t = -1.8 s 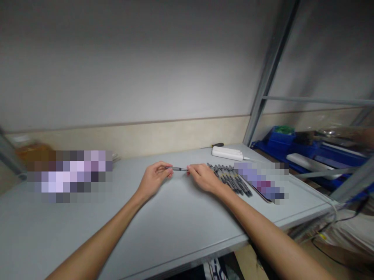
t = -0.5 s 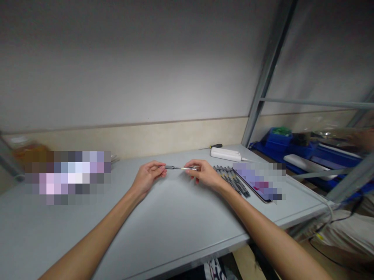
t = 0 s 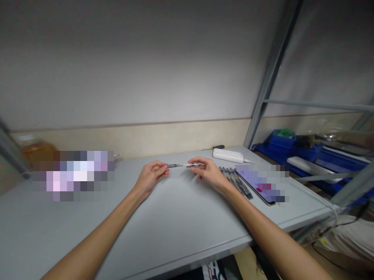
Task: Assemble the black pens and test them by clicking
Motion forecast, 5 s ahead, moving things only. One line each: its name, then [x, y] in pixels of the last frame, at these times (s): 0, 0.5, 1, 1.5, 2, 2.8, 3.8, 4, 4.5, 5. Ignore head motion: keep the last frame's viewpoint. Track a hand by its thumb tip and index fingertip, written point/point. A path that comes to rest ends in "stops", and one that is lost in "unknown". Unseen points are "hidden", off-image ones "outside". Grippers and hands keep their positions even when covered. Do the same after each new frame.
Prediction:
black click pen: [183, 165] [180, 165] [179, 159] [179, 160] [182, 164] [183, 164] [185, 173] [181, 168] [179, 169] [181, 172]
left hand: [169, 167]/[167, 167] [164, 161]/[163, 171] [160, 159]/[159, 168] [161, 160]/[160, 168] [168, 164]/[165, 174] [171, 168]/[168, 169] [172, 170]/[170, 170] [170, 169]/[167, 170] [166, 168]/[164, 169] [168, 174]/[164, 175]
right hand: [189, 169]/[188, 162] [192, 164]/[192, 162] [199, 158]/[199, 154] [199, 158]/[199, 155] [195, 163]/[194, 161] [193, 163]/[190, 160] [191, 166]/[187, 164] [188, 172]/[188, 165] [188, 174]/[185, 167] [189, 171]/[187, 171]

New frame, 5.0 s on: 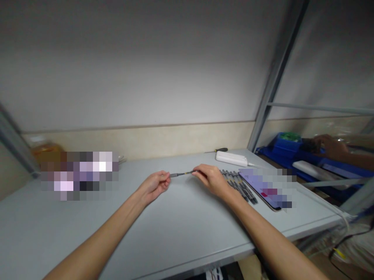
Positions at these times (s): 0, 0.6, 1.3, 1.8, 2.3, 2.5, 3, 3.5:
black click pen: [184, 173] [187, 172] [197, 171] [210, 175] [208, 168] [207, 172] [205, 174] [211, 179]
left hand: [172, 176]/[168, 177] [176, 172]/[172, 176] [187, 185]/[190, 180] [183, 184]/[185, 185] [181, 184]/[182, 189] [181, 185]/[181, 190] [182, 186]/[182, 191] [183, 190]/[185, 193]
right hand: [193, 173]/[190, 173] [195, 166]/[198, 176] [206, 154]/[206, 158] [209, 151]/[214, 161] [209, 145]/[211, 155] [208, 149]/[212, 155] [203, 159]/[201, 157] [208, 176]/[219, 163]

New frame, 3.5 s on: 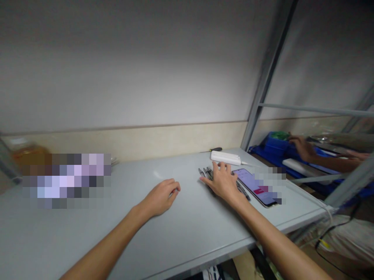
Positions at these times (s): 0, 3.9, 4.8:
bunch of black pens: [231, 184] [209, 179] [190, 155]
left hand: [177, 191]/[179, 194] [178, 250]/[179, 242] [190, 163]/[189, 156]
right hand: [203, 176]/[213, 163] [205, 183]/[211, 174] [181, 164]/[181, 156]

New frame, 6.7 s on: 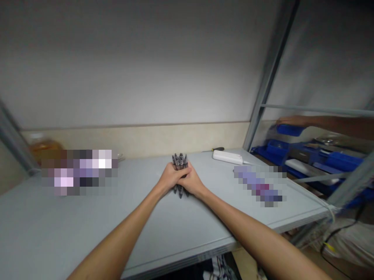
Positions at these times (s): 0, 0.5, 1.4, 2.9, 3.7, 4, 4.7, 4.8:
bunch of black pens: [181, 173] [177, 166] [179, 169] [156, 185] [147, 187] stops
black click pen: hidden hidden hidden hidden [157, 192] [162, 192] [187, 170] [185, 173]
left hand: [191, 169]/[189, 170] [191, 169]/[189, 170] [192, 168]/[187, 164] [169, 179]/[154, 174] [159, 180]/[155, 169] [157, 182]/[154, 169] [156, 186]/[157, 168] [155, 185]/[156, 167]
right hand: [173, 178]/[177, 162] [174, 178]/[177, 164] [169, 188]/[170, 171] [169, 192]/[172, 166] [168, 191]/[162, 184] [175, 186]/[173, 185] [190, 174]/[191, 173] [190, 176]/[192, 175]

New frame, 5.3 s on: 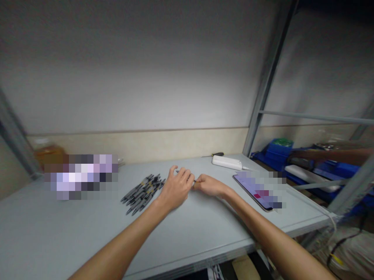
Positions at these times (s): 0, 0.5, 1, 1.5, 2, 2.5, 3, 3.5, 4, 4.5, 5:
black click pen: [195, 182] [193, 184] [190, 183] [189, 181] [190, 178] [191, 174] [190, 172] [190, 168] [189, 169] [188, 171] [185, 168]
left hand: [187, 184]/[191, 180] [185, 181]/[186, 182] [187, 189]/[188, 189] [182, 182]/[182, 185] [185, 175]/[183, 184] [180, 168]/[177, 172] [178, 167]/[176, 172] [178, 166]/[175, 172] [174, 164]/[173, 177] [174, 170]/[172, 177] [169, 167]/[168, 175]
right hand: [192, 187]/[200, 190] [189, 187]/[191, 191] [189, 180]/[191, 183] [191, 177]/[192, 180] [193, 175]/[196, 178] [193, 175]/[194, 176] [194, 175]/[195, 171] [198, 170]/[197, 168] [197, 170]/[196, 166] [198, 169]/[196, 167] [202, 168]/[199, 164]

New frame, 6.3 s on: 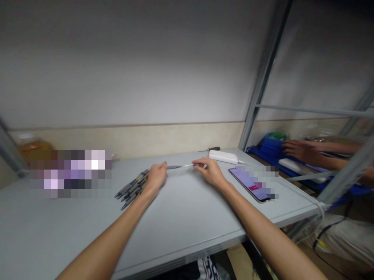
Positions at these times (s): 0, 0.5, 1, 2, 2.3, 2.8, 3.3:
black click pen: [183, 166] [183, 169] [188, 165] [186, 164] [186, 164] [186, 166] [188, 173]
left hand: [167, 162]/[166, 174] [170, 160]/[168, 172] [177, 162]/[173, 166] [174, 162]/[170, 165] [174, 163]/[170, 165] [175, 163]/[171, 166] [183, 172]/[181, 175]
right hand: [194, 167]/[191, 163] [191, 167]/[196, 177] [198, 156]/[196, 171] [193, 165]/[192, 162] [194, 163]/[193, 167] [192, 168]/[191, 163] [190, 174]/[192, 176]

